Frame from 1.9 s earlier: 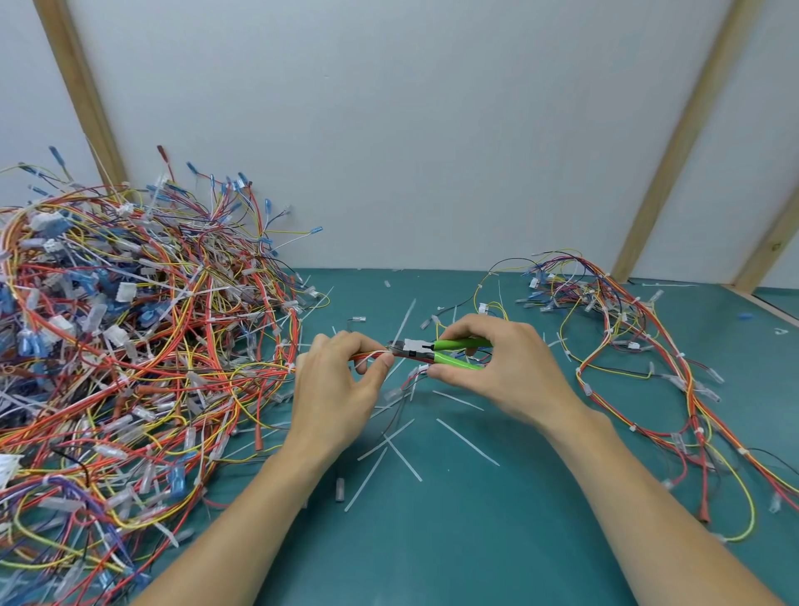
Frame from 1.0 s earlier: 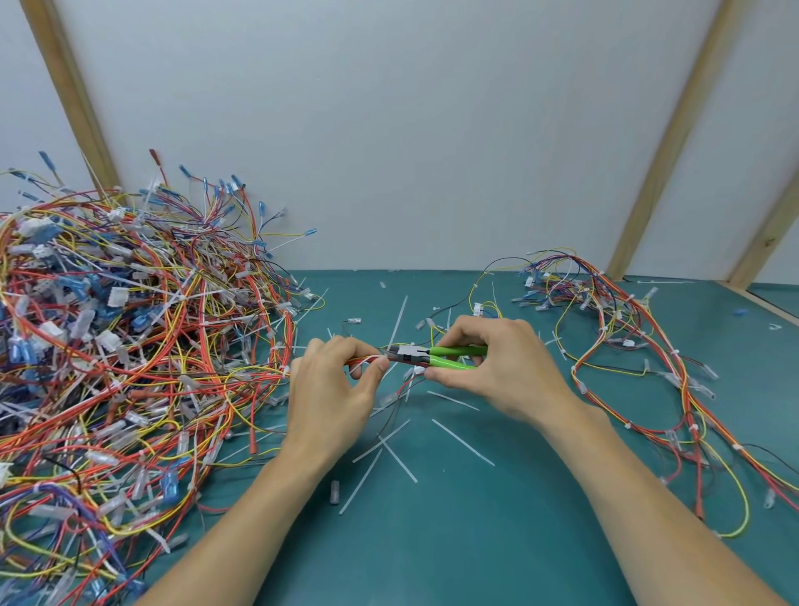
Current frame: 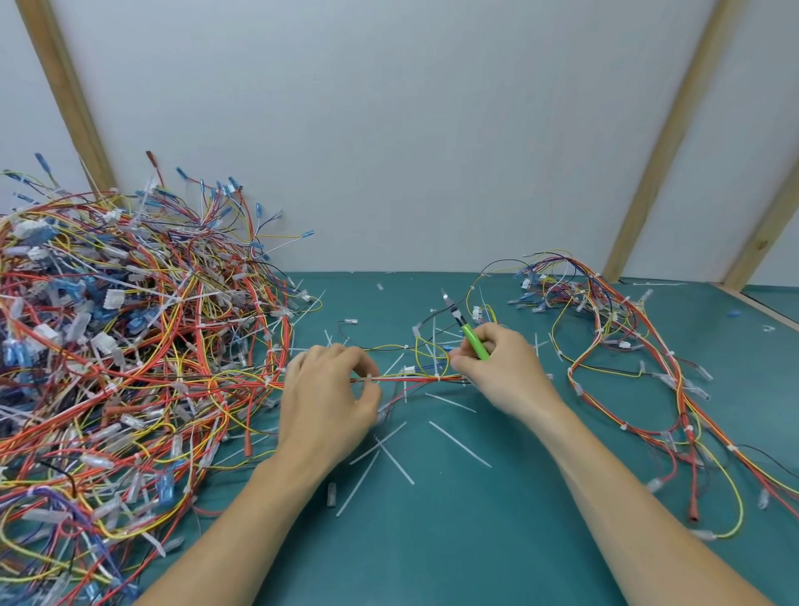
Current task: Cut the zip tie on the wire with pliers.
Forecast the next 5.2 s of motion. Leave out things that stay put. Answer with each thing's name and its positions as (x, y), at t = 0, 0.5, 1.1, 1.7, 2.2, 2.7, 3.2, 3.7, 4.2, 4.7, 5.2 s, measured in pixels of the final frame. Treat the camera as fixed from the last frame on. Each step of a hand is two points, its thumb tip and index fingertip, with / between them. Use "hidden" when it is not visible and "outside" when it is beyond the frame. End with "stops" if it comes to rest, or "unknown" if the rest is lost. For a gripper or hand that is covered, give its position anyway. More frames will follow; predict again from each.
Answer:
green-handled cutting pliers: (472, 337) (449, 342) (426, 363) (442, 329) (446, 328) (462, 337) (458, 351) (456, 358) (457, 355) (446, 359) (452, 356)
multicolored wire harness with zip ties: (402, 379) (407, 386) (411, 408) (399, 381) (406, 365) (400, 360) stops
left hand: (369, 380)/(375, 378) (397, 381)/(403, 351) (432, 419)/(400, 400) (424, 379)/(417, 379) (398, 364)/(400, 368) (381, 353)/(391, 364) (380, 357)/(384, 359) (389, 367)/(391, 372) (388, 364)/(392, 374) (390, 363)/(394, 379) (389, 360)/(394, 371)
right hand: (453, 358)/(460, 353) (425, 374)/(437, 363) (415, 384)/(425, 375) (412, 362)/(424, 352) (414, 339)/(429, 343) (438, 350)/(451, 334) (439, 366)/(448, 346) (437, 374)/(441, 350) (439, 373)/(443, 348) (432, 375)/(434, 350) (434, 372)/(443, 352)

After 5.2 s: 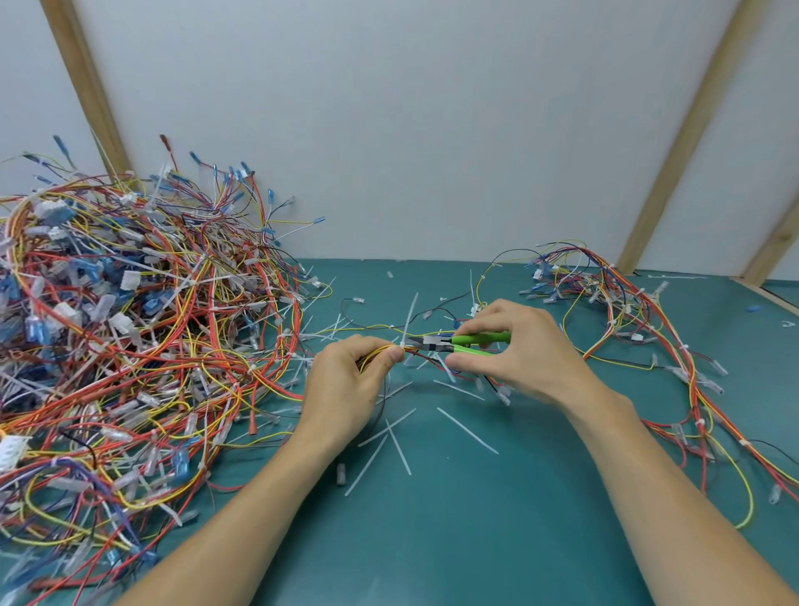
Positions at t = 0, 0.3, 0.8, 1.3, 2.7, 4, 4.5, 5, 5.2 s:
green-handled cutting pliers: (462, 344) (458, 346) (458, 348) (458, 350) (447, 338) (444, 333) (443, 328) (448, 331) (462, 335)
left hand: (399, 346)/(404, 357) (401, 349)/(406, 354) (400, 349)/(404, 353) (399, 350)/(403, 354) (399, 349)/(406, 344) (421, 353)/(417, 358) (422, 352)/(416, 364) (417, 361)/(410, 370) (398, 349)/(400, 359)
right hand: (443, 359)/(453, 339) (441, 360)/(449, 341) (441, 360)/(447, 339) (440, 361)/(445, 344) (431, 357)/(443, 342) (423, 355)/(433, 341) (423, 347)/(434, 333) (423, 351)/(436, 337) (441, 351)/(460, 339)

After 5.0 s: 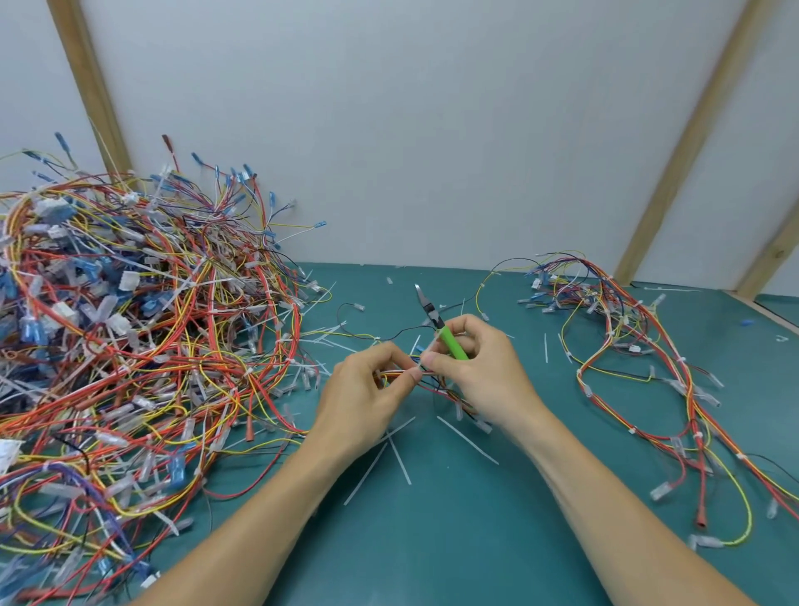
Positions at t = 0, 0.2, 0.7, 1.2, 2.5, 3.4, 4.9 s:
green-handled cutting pliers: (449, 339) (464, 343) (459, 364) (457, 365) (476, 336) (477, 343) (464, 337)
multicolored wire harness with zip ties: (415, 370) (413, 358) (409, 364) (408, 365) (419, 358) (431, 347) (409, 333)
left hand: (419, 368)/(411, 377) (399, 355)/(402, 366) (403, 355)/(403, 364) (404, 359)/(405, 370) (405, 355)/(401, 362) (410, 329)/(413, 326) (394, 357)/(396, 343)
right hand: (425, 358)/(438, 345) (443, 359)/(462, 347) (461, 380)/(457, 364) (464, 381)/(459, 365) (470, 349)/(475, 340) (449, 381)/(460, 359) (427, 361)/(455, 350)

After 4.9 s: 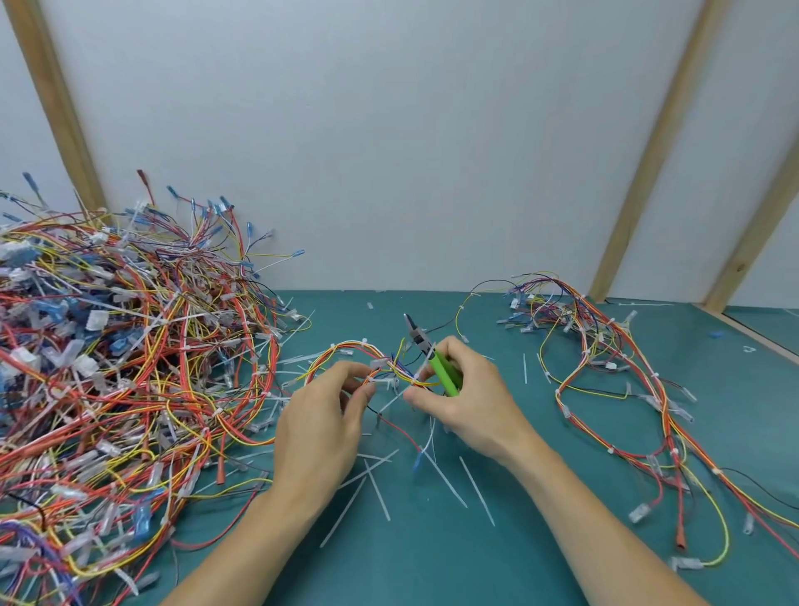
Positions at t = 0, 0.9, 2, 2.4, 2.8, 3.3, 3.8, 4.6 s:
green-handled cutting pliers: (439, 365) (475, 325) (408, 355) (447, 344) (451, 376) (442, 371) (441, 373) (439, 376)
left hand: (371, 387)/(373, 373) (381, 374)/(383, 380) (389, 372)/(391, 387) (385, 374)/(389, 386) (386, 375)/(389, 385) (380, 375)/(378, 387) stops
right hand: (404, 390)/(431, 378) (447, 311)/(451, 334) (416, 343)/(383, 364) (436, 333)/(417, 347) (442, 399)/(442, 376) (433, 398)/(433, 366) (427, 398)/(426, 369) (429, 395)/(426, 371)

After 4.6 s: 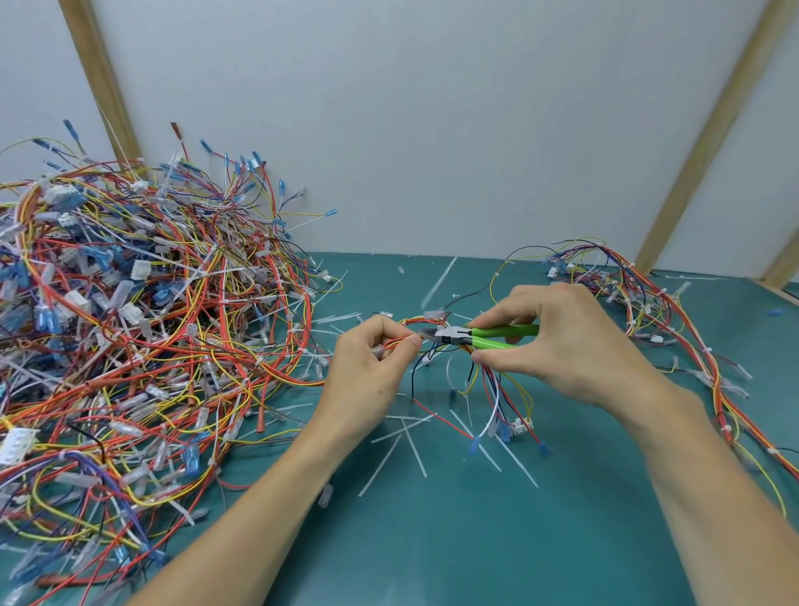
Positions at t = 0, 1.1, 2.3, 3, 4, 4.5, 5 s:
green-handled cutting pliers: (482, 337) (488, 314) (471, 322) (486, 322) (472, 341) (466, 346) (467, 347)
multicolored wire harness with zip ties: (427, 335) (421, 310) (431, 349) (413, 339) (407, 344) stops
left hand: (414, 336)/(412, 349) (396, 317)/(387, 309) (430, 345)/(438, 354) (403, 333)/(401, 351) (404, 336)/(400, 343) stops
right hand: (471, 356)/(469, 331) (452, 344)/(470, 336) (436, 350)/(453, 345) (471, 326)/(474, 340) (468, 354)/(465, 344) (464, 359)/(463, 353) (463, 363)/(461, 352)

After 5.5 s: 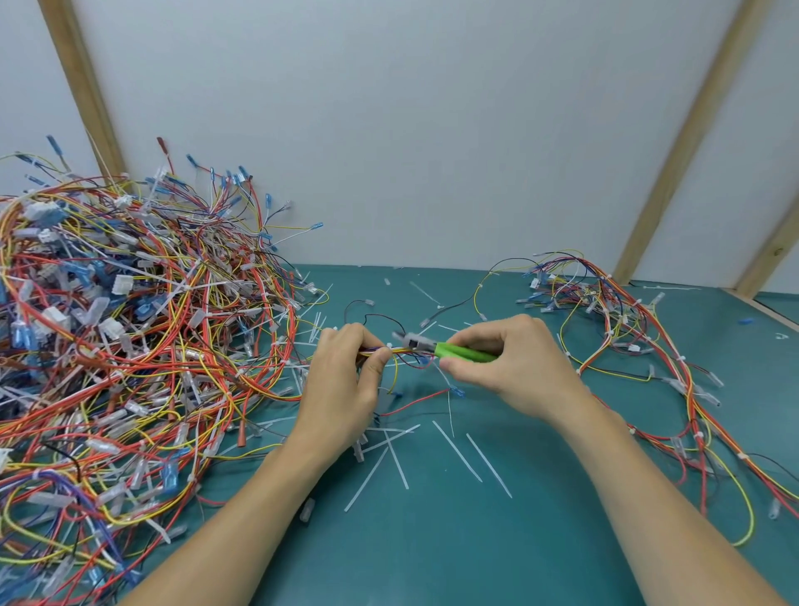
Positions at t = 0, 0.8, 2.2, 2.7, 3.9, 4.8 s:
green-handled cutting pliers: (448, 350) (476, 336) (528, 392) stops
multicolored wire harness with zip ties: (395, 354) (379, 340) (370, 320) (401, 339) (437, 366) (424, 348)
left hand: (383, 348)/(378, 359) (362, 328)/(375, 335) (360, 322)/(372, 327) (399, 345)/(400, 336) (435, 376)/(438, 375) (413, 360)/(416, 345)
right hand: (441, 361)/(444, 357) (456, 355)/(458, 343) (436, 320)/(415, 363) (417, 337)/(412, 370) (442, 324)/(441, 359) (428, 320)/(422, 338)

